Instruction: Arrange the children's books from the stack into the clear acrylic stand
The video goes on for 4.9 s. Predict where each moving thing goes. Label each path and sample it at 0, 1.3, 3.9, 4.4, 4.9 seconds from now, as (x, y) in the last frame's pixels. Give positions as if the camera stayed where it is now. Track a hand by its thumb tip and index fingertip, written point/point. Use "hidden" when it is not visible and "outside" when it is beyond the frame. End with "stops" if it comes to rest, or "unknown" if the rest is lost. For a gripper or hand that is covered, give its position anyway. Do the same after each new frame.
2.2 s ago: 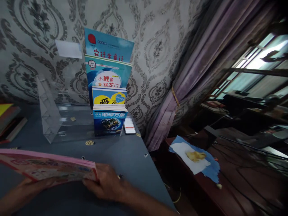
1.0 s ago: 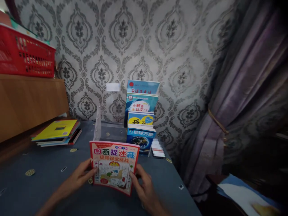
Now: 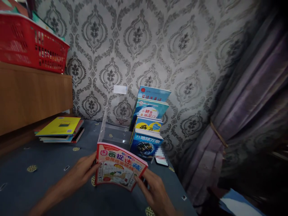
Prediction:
red-bordered picture puzzle book: (119, 167) (114, 128) (121, 98) stops
left hand: (100, 163)/(102, 160) (97, 126)/(97, 126) (110, 96)/(110, 95) (111, 98)/(112, 99) (112, 98)/(112, 99)
right hand: (137, 175)/(133, 177) (130, 132)/(127, 133) (133, 87)/(131, 84) unknown

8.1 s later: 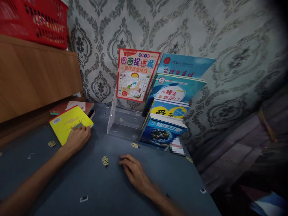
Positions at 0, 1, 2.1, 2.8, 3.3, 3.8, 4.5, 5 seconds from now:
yellow math workbook: (71, 124) (81, 137) (108, 164) (111, 167) (108, 167) stops
left hand: (89, 131)/(88, 132) (75, 130)/(68, 120) (90, 150)/(89, 146) (106, 151)/(113, 145) (100, 142)/(102, 139) (112, 149)/(114, 144) (128, 185)/(135, 179) (119, 211)/(129, 204)
right hand: (125, 165)/(117, 166) (124, 164)/(117, 165) (123, 164)/(119, 163) (122, 167)/(118, 163) (124, 165)/(121, 161) (137, 161)/(132, 156) (138, 160)/(135, 152) (134, 164)/(133, 157)

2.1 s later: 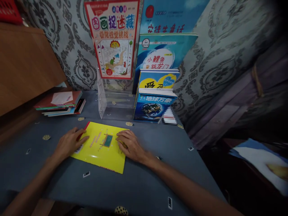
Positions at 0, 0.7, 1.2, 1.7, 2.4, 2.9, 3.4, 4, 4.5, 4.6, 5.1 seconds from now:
left hand: (86, 136)/(85, 133) (102, 134)/(108, 128) (94, 128)/(96, 125) (107, 131)/(109, 127) (125, 157)/(131, 151) (118, 177)/(127, 171) (87, 130)/(92, 124) (66, 163)/(76, 151) (80, 166)/(83, 156) (83, 167)/(84, 156) (97, 165)/(105, 155)
right hand: (118, 142)/(114, 141) (118, 144)/(114, 142) (120, 142)/(117, 140) (132, 137)/(127, 134) (133, 136)/(129, 130) (130, 140)/(128, 134) (122, 146)/(120, 140) (118, 148)/(114, 142) (102, 173)/(99, 163) (99, 180)/(97, 165) (108, 174)/(104, 161)

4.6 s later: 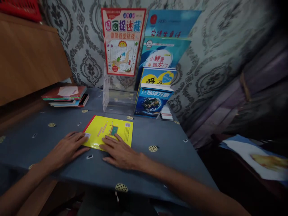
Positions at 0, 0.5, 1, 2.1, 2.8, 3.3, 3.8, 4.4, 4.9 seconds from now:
yellow math workbook: (108, 133) (108, 133) (108, 130) (116, 133) (116, 139) stops
left hand: (88, 148)/(89, 141) (101, 149)/(108, 141) (96, 143)/(104, 142) (102, 123)/(100, 127) (102, 132)/(102, 126) (109, 122)/(110, 120) (110, 126)/(111, 119) (109, 121)/(111, 118) (121, 138)/(131, 135)
right hand: (103, 159)/(101, 148) (111, 155)/(108, 144) (124, 145)/(117, 142) (140, 127)/(137, 128) (138, 128)/(134, 128) unknown

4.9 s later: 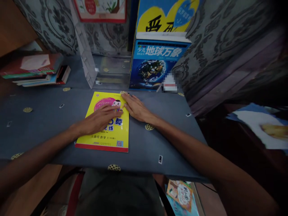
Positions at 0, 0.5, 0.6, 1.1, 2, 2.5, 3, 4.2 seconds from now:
yellow math workbook: (106, 120) (106, 120) (106, 120) (106, 120) (106, 120) (106, 120) (104, 123) (100, 113)
left hand: (111, 119)/(123, 115) (107, 146)/(127, 153) (106, 133)/(120, 132) (92, 100)/(100, 96) (94, 100)/(100, 96) (93, 99)/(96, 95) (95, 98)/(95, 91) (88, 90)/(89, 86)
right hand: (124, 105)/(120, 96) (123, 105)/(118, 98) (123, 105)/(119, 99) (88, 128)/(84, 123) (113, 110)/(113, 100) (114, 106)/(117, 97) (115, 106)/(118, 96) (113, 120)/(125, 94)

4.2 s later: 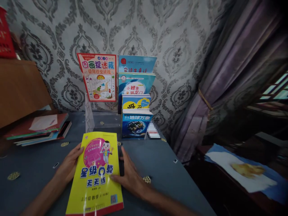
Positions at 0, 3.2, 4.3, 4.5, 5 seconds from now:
yellow math workbook: (98, 171) (98, 143) (90, 99) (86, 91) (95, 126)
left hand: (90, 149)/(89, 142) (90, 153)/(92, 151) (78, 108)/(80, 107) (76, 101)/(79, 100) (83, 128)/(86, 126)
right hand: (109, 178)/(118, 147) (122, 151)/(119, 151) (115, 108)/(114, 107) (115, 101)/(112, 99) (116, 126)/(113, 127)

